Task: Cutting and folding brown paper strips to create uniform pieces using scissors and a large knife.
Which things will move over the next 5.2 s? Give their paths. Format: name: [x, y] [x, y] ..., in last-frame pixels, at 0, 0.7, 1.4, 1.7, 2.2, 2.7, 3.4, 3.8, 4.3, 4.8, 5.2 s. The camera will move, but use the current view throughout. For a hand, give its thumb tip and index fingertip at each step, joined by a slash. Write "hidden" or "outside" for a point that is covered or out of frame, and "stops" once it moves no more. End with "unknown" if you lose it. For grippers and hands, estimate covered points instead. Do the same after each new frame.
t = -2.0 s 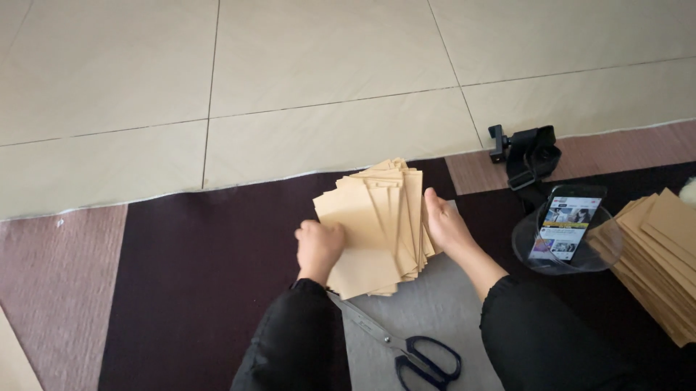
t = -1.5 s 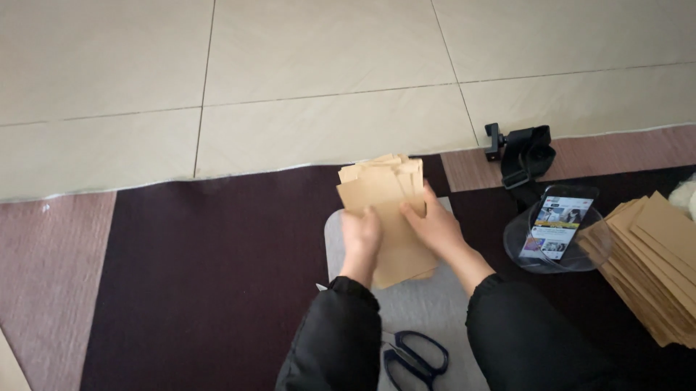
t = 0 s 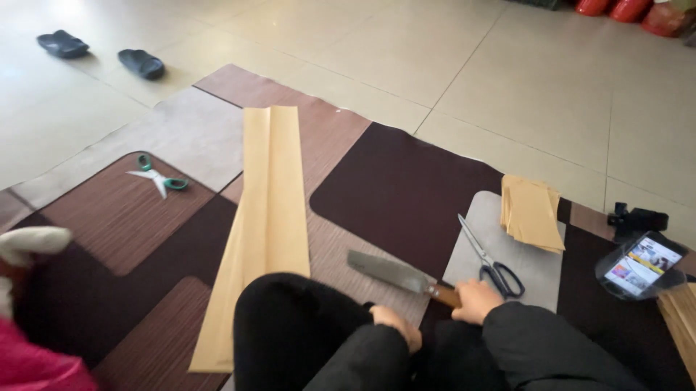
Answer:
large knife with wooden handle: [411, 280] [462, 260] [455, 290] [449, 280] stops
brown paper strip: hidden hidden [281, 189] [363, 207] [453, 261] [477, 268] [432, 280] [429, 278] [460, 288] [436, 289] [450, 295]
left hand: [418, 331]/[404, 330] [416, 326]/[405, 329] [281, 236]/[279, 239] [371, 243]/[374, 252] [471, 289]/[483, 309] [384, 250]/[372, 267] [415, 275]/[394, 282] [418, 276]/[412, 278] [439, 304]/[432, 279] [423, 238]/[424, 234] [435, 246]/[440, 244]
right hand: [454, 313]/[456, 294] [479, 301]/[494, 304] [445, 307]/[455, 298] [469, 263]/[467, 253] [509, 246]/[498, 219] [492, 256]/[488, 250] [444, 302]/[456, 301] [443, 278]/[460, 284] [488, 237]/[492, 236] [443, 239]/[440, 253] [473, 236]/[471, 252]

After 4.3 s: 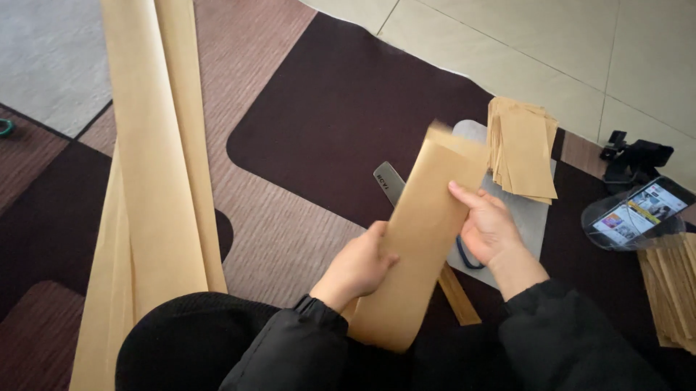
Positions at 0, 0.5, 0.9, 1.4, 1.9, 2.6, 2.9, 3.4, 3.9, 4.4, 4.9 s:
brown paper strip: [419, 239] [396, 248] [411, 253] [415, 254] [414, 254] [418, 262] [420, 278] [533, 207] [489, 177] [475, 182] [473, 183]
left hand: [397, 259]/[388, 231] [381, 189]/[381, 183] [394, 197]/[400, 194] [397, 200]/[403, 198] [397, 199]/[403, 198] [406, 206]/[411, 203] [419, 221]/[422, 214] [402, 249]/[391, 254] [333, 177]/[341, 170] [307, 176]/[312, 182] [305, 170]/[307, 174]
right hand: [451, 181]/[453, 180] [405, 189]/[400, 205] [438, 184]/[436, 202] [444, 183]/[442, 206] [443, 185]/[443, 209] [453, 186]/[460, 158] [425, 196]/[422, 194] [687, 140]/[685, 132] [652, 139]/[651, 135] [645, 139]/[642, 134] [640, 140]/[633, 137]

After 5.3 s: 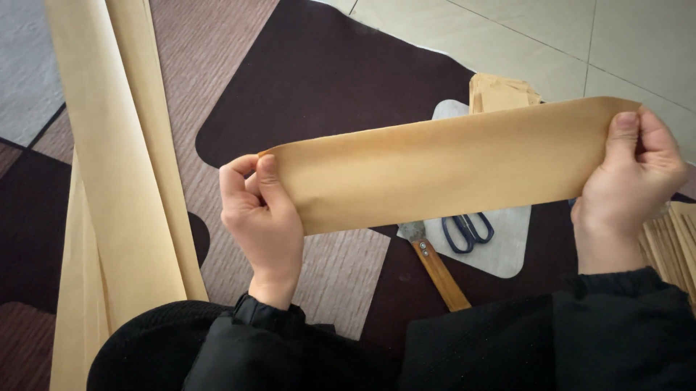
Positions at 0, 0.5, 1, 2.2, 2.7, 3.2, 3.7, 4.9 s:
large knife with wooden handle: [413, 231] [413, 231] [413, 231] [413, 231] [413, 231] [413, 231] [413, 231] [377, 167]
brown paper strip: [448, 166] [436, 168] [432, 168] [380, 189] [384, 217] [386, 225] [373, 207] [268, 187]
left hand: [264, 162]/[266, 172] [263, 156]/[266, 166] [263, 150]/[277, 154] [341, 201]/[347, 202] [361, 208]/[366, 215] [352, 205]/[361, 211] [348, 202]/[322, 145] [216, 145]/[229, 150]
right hand: [626, 112]/[620, 103] [610, 114]/[603, 111] [601, 116]/[594, 111] [419, 195]/[429, 177] [394, 208]/[403, 200] [410, 203]/[406, 197] [437, 195]/[433, 208] [404, 199]/[434, 156]

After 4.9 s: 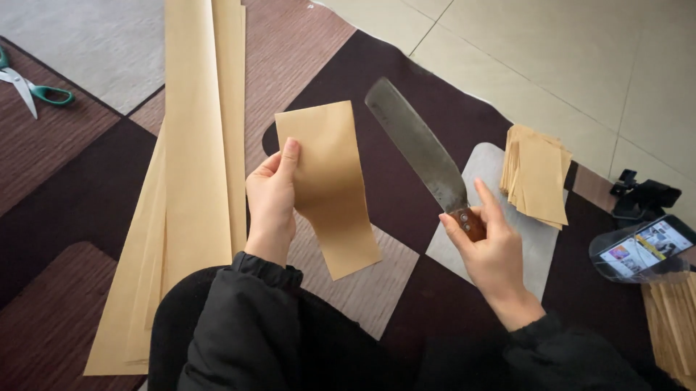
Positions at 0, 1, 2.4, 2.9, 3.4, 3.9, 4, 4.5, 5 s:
large knife with wooden handle: [439, 179] [428, 195] [450, 191] [448, 205] [426, 172] stops
brown paper strip: [328, 185] [326, 185] [381, 220] [379, 217] [396, 204] [493, 161] [518, 137] [400, 178] [412, 194]
shorter brown paper strip: hidden hidden hidden hidden hidden [374, 212] [381, 192] stops
left hand: [297, 140]/[302, 148] [289, 139]/[297, 148] [355, 180]/[360, 186] [355, 176]/[359, 180] [381, 182]/[380, 185] [357, 189]/[324, 168] [356, 185]/[327, 170] [372, 158]/[369, 165] [402, 200]/[389, 201]
right hand: [446, 217]/[478, 185] [435, 229]/[449, 195] [449, 217]/[462, 194] [450, 227]/[462, 213] [423, 218]/[425, 226] [518, 185]/[510, 190] [528, 185]/[514, 192] [434, 215]/[431, 230] [453, 205]/[469, 196]

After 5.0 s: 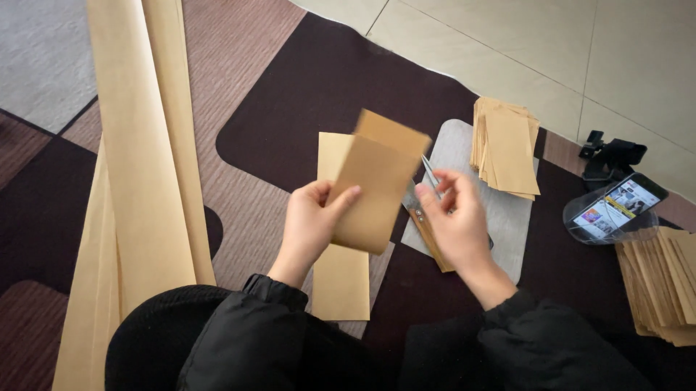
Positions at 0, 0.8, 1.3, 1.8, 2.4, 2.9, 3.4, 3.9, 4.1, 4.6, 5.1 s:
brown paper strip: [375, 182] [392, 227] [392, 227] [392, 227] [425, 193] [380, 187] [383, 232] [374, 252] [357, 230] [372, 245] [395, 212]
left hand: [365, 190]/[353, 193] [383, 208]/[374, 203] [383, 208]/[376, 206] [382, 209]/[374, 208] [367, 204]/[358, 208] [310, 167]/[309, 172] [366, 190]/[345, 195] [386, 213]/[376, 210] [356, 193]/[345, 194] [382, 213]/[379, 213] [350, 195]/[349, 196]
right hand: [419, 189]/[435, 177] [429, 184]/[431, 173] [435, 180]/[431, 175] [429, 184]/[429, 179] [493, 158]/[487, 158] [442, 176]/[433, 178] [440, 179]/[442, 167] [396, 211]/[400, 210] [437, 191]/[435, 190] [390, 210]/[393, 209] [428, 189]/[428, 191]

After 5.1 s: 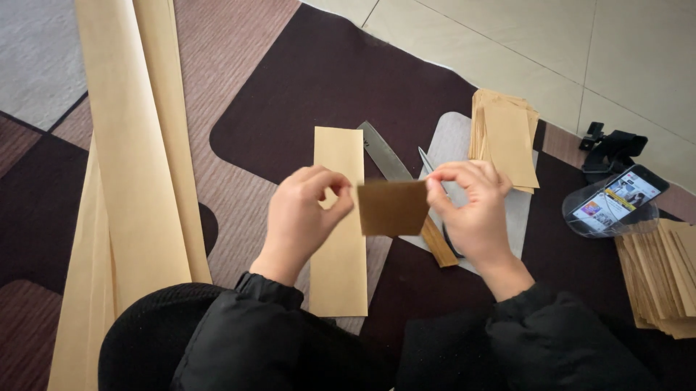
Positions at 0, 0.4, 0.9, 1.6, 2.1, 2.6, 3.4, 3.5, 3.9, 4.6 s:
large knife with wooden handle: [398, 174] [398, 174] [404, 191] [434, 149] [410, 192] [409, 181] [402, 194] [423, 161] [423, 185] [421, 201]
brown paper strip: [393, 207] [385, 200] [344, 196] [316, 173] [316, 181] [345, 179] [345, 186] [358, 208] [349, 184] [454, 130]
left hand: [347, 191]/[346, 191] [370, 193]/[353, 162] [316, 162]/[322, 165] [273, 155]/[286, 156] [286, 151]/[291, 155] [311, 167]/[318, 174] [313, 178]/[317, 184] [332, 190]/[334, 198] [314, 177]/[322, 181] [349, 200]/[327, 193]
right hand: [426, 184]/[426, 185] [426, 183]/[420, 177] [417, 219]/[434, 208] [468, 202]/[484, 166] [438, 223]/[439, 192] [433, 213]/[435, 187] [416, 222]/[422, 199] [440, 192]/[447, 178] [432, 210]/[443, 198] [483, 174]/[484, 172]

